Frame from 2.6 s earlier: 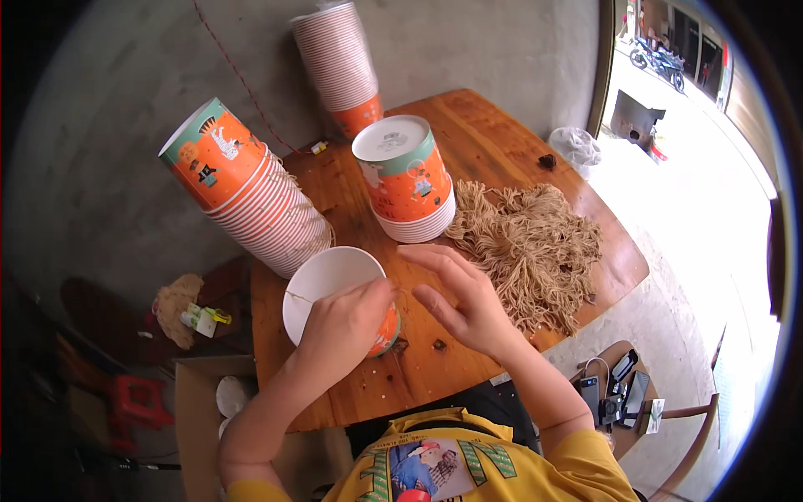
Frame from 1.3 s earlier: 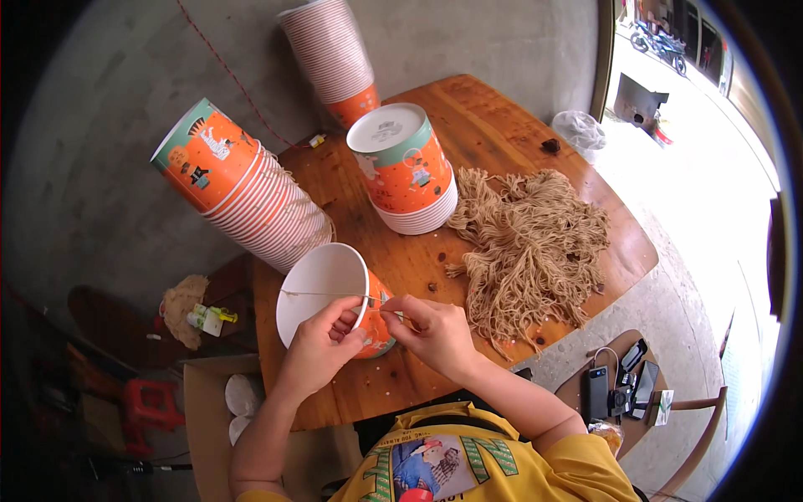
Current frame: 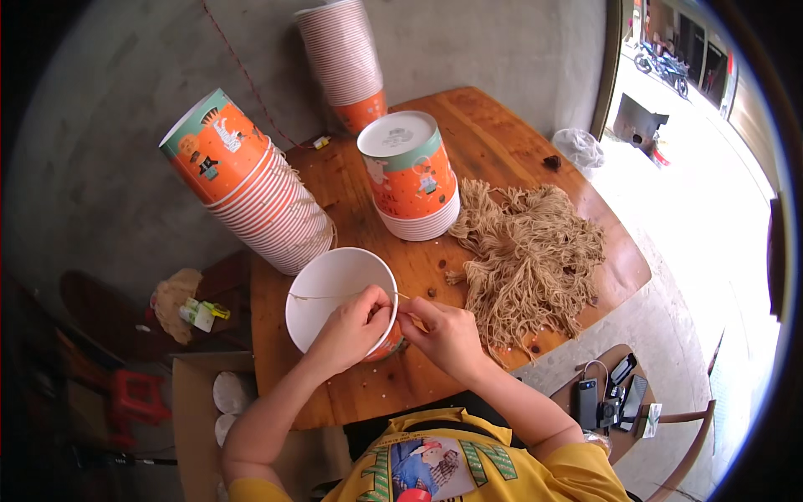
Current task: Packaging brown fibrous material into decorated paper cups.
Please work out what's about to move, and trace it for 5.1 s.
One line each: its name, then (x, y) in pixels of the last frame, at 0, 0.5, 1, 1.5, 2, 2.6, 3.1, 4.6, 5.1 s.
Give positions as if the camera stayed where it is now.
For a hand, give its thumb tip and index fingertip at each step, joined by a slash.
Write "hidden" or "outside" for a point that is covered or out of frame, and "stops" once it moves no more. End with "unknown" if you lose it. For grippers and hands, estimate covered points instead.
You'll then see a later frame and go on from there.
orange paper cup with white inside: (344, 304) (340, 300) (337, 300) (346, 301) (343, 299) (352, 295) stops
brown twine strand: (351, 296) (366, 291) (378, 284) (376, 272) (357, 278) (371, 269) (380, 271) (399, 290) (397, 293)
left hand: (385, 310)/(382, 309) (361, 295)/(360, 294) (384, 284)/(386, 284) (401, 291)/(410, 295) (394, 282)/(400, 299) (403, 285)/(412, 298) (405, 281)/(412, 295) (401, 299)/(396, 274) (396, 300)/(395, 271)
right hand: (402, 320)/(402, 308) (387, 300)/(388, 287) (391, 274)/(388, 271) (387, 265)/(381, 262) (410, 288)/(412, 280) (429, 275)/(425, 269) (424, 290)/(425, 283) (408, 301)/(415, 293) (406, 301)/(414, 291)

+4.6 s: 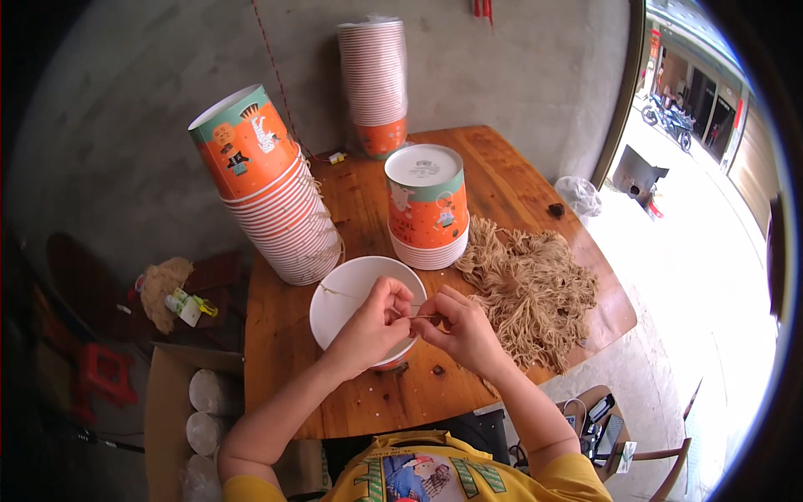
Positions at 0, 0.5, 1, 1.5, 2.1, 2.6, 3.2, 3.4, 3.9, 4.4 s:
brown twine strand: (409, 314) (408, 317) (406, 315) (408, 314) (414, 318) (415, 319) (417, 315) (417, 321) (421, 316) (425, 319)
left hand: (410, 323)/(407, 299) (405, 323)/(409, 295) (399, 322)/(404, 308) (402, 320)/(400, 313) (412, 326)/(404, 304) (413, 323)/(403, 299) (414, 325)/(404, 301) (414, 324)/(404, 301) (412, 326)/(416, 305) (419, 325)/(418, 318)
right hand: (417, 325)/(424, 318) (416, 325)/(424, 317) (415, 323)/(421, 317) (414, 327)/(421, 319) (423, 320)/(425, 319) (424, 323)/(425, 319) (429, 324)/(430, 317) (427, 330)/(430, 320) (435, 316)/(433, 316) (441, 308)/(439, 310)

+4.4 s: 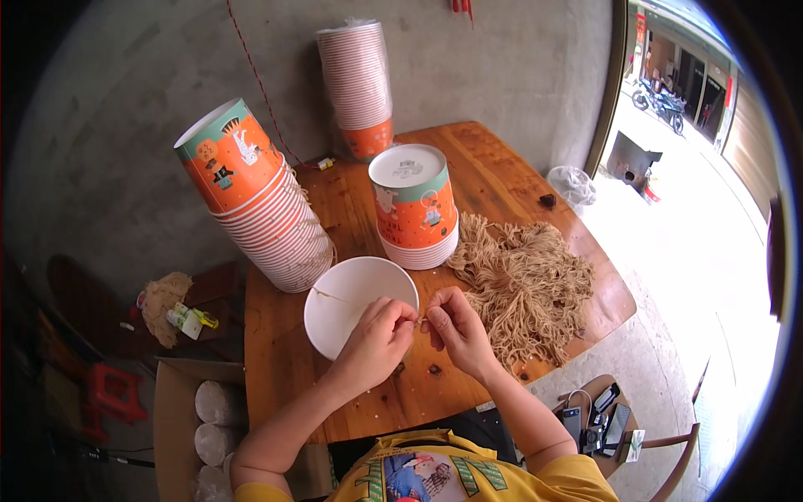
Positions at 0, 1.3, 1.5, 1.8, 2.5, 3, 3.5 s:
orange paper cup with white inside: (361, 311) (364, 310) (363, 309) (365, 310) (374, 319) (368, 322) (368, 328)
brown twine strand: (417, 319) (414, 314) (414, 314) (414, 317) (391, 313) (370, 327) (384, 335)
left hand: (411, 326)/(410, 319) (406, 315)/(400, 314) (403, 313)/(398, 314) (403, 316)/(398, 314) (365, 378)/(360, 371) (381, 348)/(372, 349) (383, 381)/(374, 378)
right hand: (432, 307)/(430, 309) (432, 320)/(433, 319) (433, 317)/(434, 318) (420, 326)/(424, 318) (404, 331)/(401, 322) (380, 337)/(374, 329) (384, 313)/(381, 309)

